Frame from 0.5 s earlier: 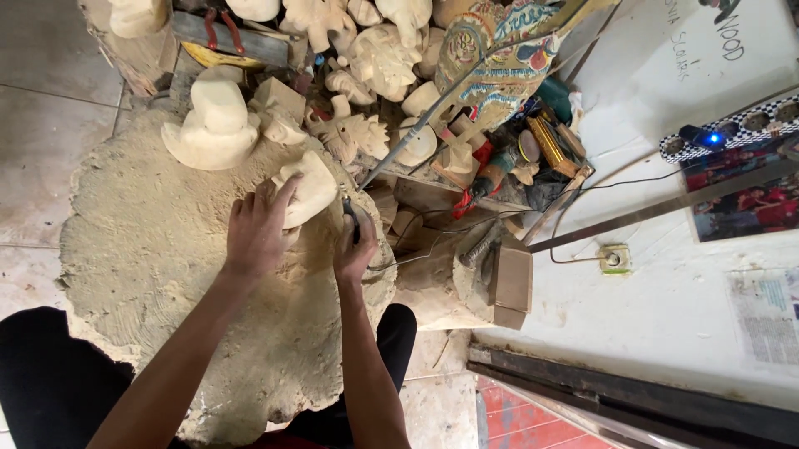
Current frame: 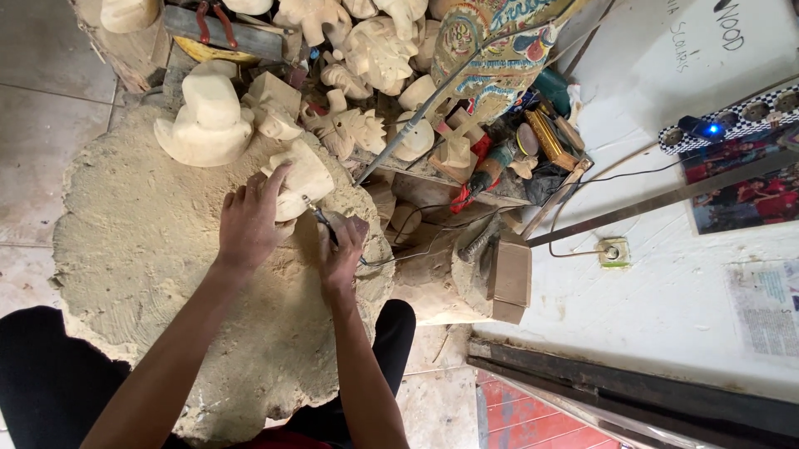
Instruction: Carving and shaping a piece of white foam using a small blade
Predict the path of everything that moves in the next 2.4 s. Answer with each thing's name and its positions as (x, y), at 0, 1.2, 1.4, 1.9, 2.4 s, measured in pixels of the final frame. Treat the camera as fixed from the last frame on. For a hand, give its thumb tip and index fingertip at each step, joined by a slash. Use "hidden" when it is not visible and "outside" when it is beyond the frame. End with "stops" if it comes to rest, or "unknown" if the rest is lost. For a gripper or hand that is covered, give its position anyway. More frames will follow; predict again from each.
small dark-handled carving tool: (325, 223) (345, 212) (345, 213) (342, 213) (338, 211)
left hand: (290, 221)/(287, 161) (306, 216)/(301, 153) (303, 221)/(298, 156) stops
right hand: (317, 225)/(321, 217) (337, 211)/(340, 205) (339, 211)/(343, 205) (335, 212)/(341, 205) (330, 215)/(336, 207)

